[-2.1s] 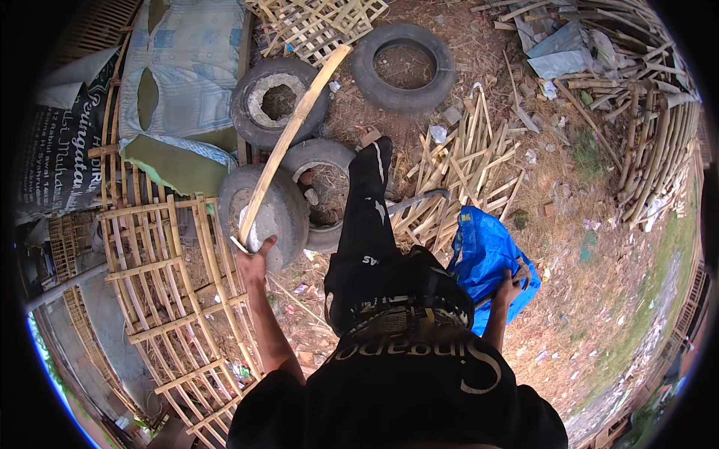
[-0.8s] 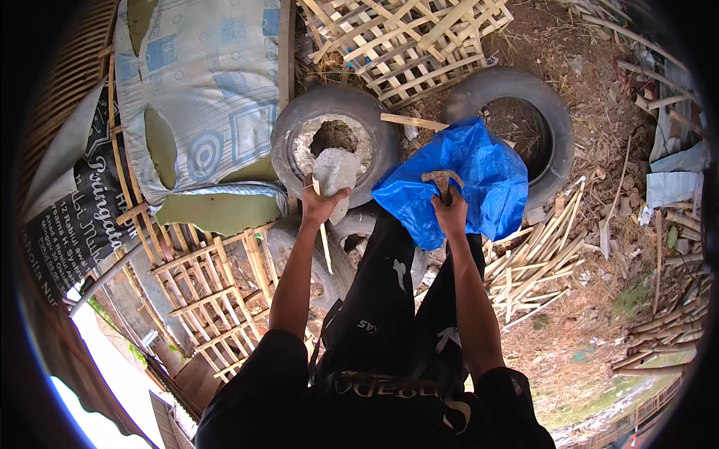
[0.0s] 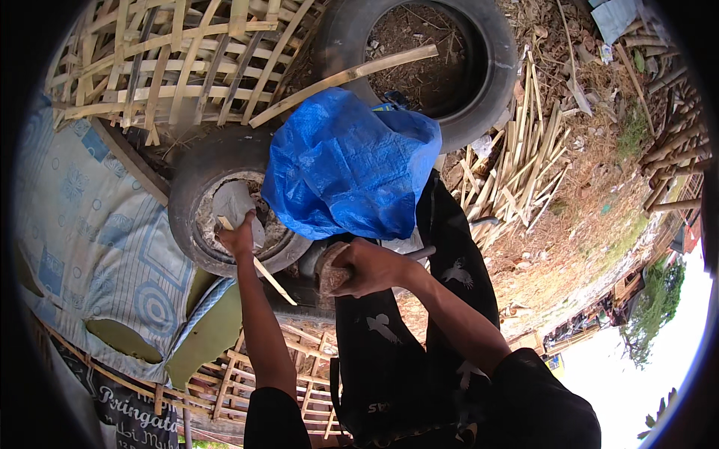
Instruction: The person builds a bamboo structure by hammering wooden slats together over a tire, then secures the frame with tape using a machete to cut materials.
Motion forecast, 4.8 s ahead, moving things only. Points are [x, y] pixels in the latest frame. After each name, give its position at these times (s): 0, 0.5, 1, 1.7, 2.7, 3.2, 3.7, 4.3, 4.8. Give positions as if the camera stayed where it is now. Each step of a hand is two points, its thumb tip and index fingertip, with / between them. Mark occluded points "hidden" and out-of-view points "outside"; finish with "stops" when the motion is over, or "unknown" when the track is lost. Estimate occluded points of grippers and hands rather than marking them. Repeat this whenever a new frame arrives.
blue woven plastic bag: [351, 166] [340, 164] [346, 172] [371, 168] [411, 71] [522, 105] [521, 82] [531, 88] [529, 91]
claw hammer: [359, 266] [476, 133] [516, 124] [673, 205] [512, 90] [542, 187] [510, 104] [495, 106] [463, 91]
white stone block: [236, 209] [250, 195] hidden hidden hidden [384, 24] outside outside [466, 10]
thin curved bamboo slat: [259, 266] [280, 267] hidden hidden [269, 186] [308, 58] outside outside outside
black hollow tire: [416, 58] [416, 58] [447, 58] [603, 128] [587, 124] stops
left hand: [251, 212]/[220, 221] [271, 202]/[242, 201] [295, 220]/[256, 205] [342, 217]/[311, 191] [345, 131]/[311, 93] [378, 54]/[351, 9] outside [442, 0]/outside [443, 12]/outside
right hand: [332, 286]/[343, 278] [447, 127]/[442, 113] [476, 122]/[472, 122] [654, 177]/[649, 164] [467, 95]/[470, 84] [549, 160]/[542, 165] [494, 93]/[491, 93] [506, 80]/[504, 82] [439, 74]/[442, 72]

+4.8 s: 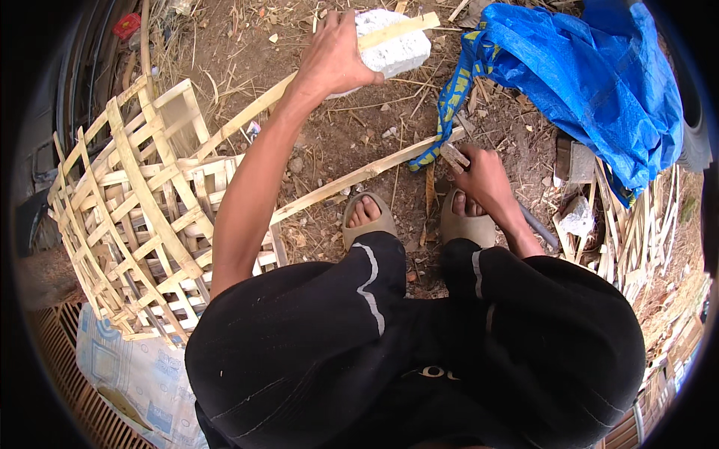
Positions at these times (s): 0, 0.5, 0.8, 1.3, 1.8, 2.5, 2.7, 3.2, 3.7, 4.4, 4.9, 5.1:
blue woven plastic bag: [584, 88] [584, 88] [584, 88] [584, 88] [584, 88] [584, 88] [584, 88] [655, 105] [500, 216] [496, 224] stops
claw hammer: [494, 191] [531, 163] [549, 154] stops
white stone block: [388, 45] outside [373, 6] [353, 12] [347, 49] [367, 55] [353, 60] stops
thin curved bamboo slat: [303, 79] [206, 76] [296, 2] [297, 14] [272, 69] [315, 76] [304, 85] [302, 87] [302, 87] [302, 87] [317, 78] [314, 84]
wide bamboo slat: [365, 173] [365, 173] [362, 174] [452, 184] [454, 142] [522, 194] [515, 150] stops
left hand: [375, 75]/[348, 13] [331, 24]/outside [341, 38]/outside [324, 45]/outside [325, 78]/[320, 19] [362, 88]/[336, 36] [360, 94]/[321, 40] [579, 114]/[581, 43] [374, 274]/[393, 264] [279, 229]/[287, 197] [347, 76]/[308, 37] [348, 70]/[303, 54]
right hand: [456, 165]/[459, 156] [500, 145]/[522, 130] [398, 165]/[392, 144] [503, 191]/[510, 187] [512, 186]/[518, 174] [543, 247]/[555, 233] [600, 153]/[650, 151] unknown

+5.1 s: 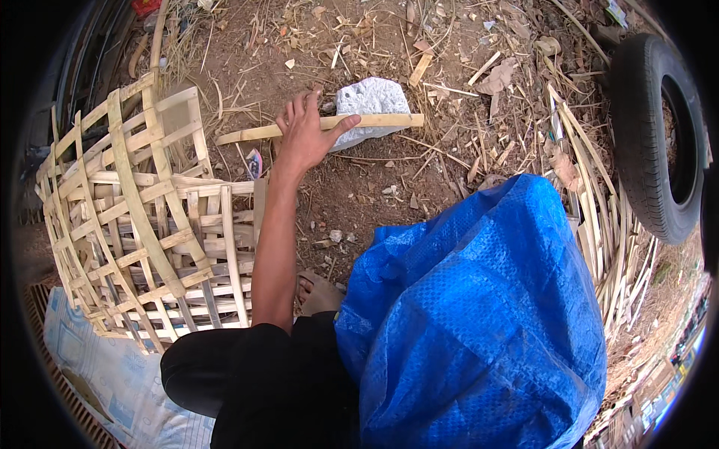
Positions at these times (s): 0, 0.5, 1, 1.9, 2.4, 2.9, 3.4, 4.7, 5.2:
blue woven plastic bag: [477, 326] [479, 349] [463, 355] hidden hidden hidden hidden [401, 333] [410, 352]
claw hammer: [536, 259] [536, 259] [509, 229] [506, 214] [493, 179] stops
machete with curved black handle: [567, 352] [567, 352] [567, 352] [567, 352] [564, 369] [545, 362] [507, 205] stops
long narrow bamboo strip: hidden hidden hidden hidden hidden hidden hidden [625, 310] [653, 319]
left hand: [360, 121]/[316, 89] [521, 323]/[547, 274] [419, 350]/[448, 320] unknown
right hand: [513, 227]/[533, 219] [513, 239]/[537, 230] [504, 251]/[514, 247] [507, 252]/[510, 246] [552, 356]/[557, 359] [541, 355]/[556, 352] [547, 166]/[555, 158] [596, 324]/[596, 336] [591, 332]/[598, 334]

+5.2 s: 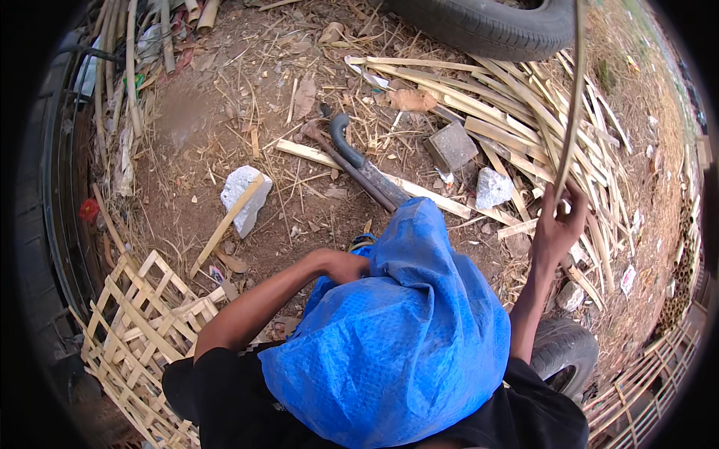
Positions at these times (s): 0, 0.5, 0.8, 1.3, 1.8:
blue woven plastic bag: [391, 337] [397, 336] [408, 329] [415, 329] [417, 323]
long narrow bamboo strip: [574, 101] [279, 58] stops
left hand: [370, 307]/[388, 286] [360, 314]/[373, 301] [372, 310]/[380, 295] [376, 302]/[381, 289] [380, 304]/[395, 285]
right hand: [547, 186]/[559, 180] [522, 134]/[541, 90] [532, 132]/[544, 91] [537, 124]/[546, 86] [557, 118]/[562, 91]

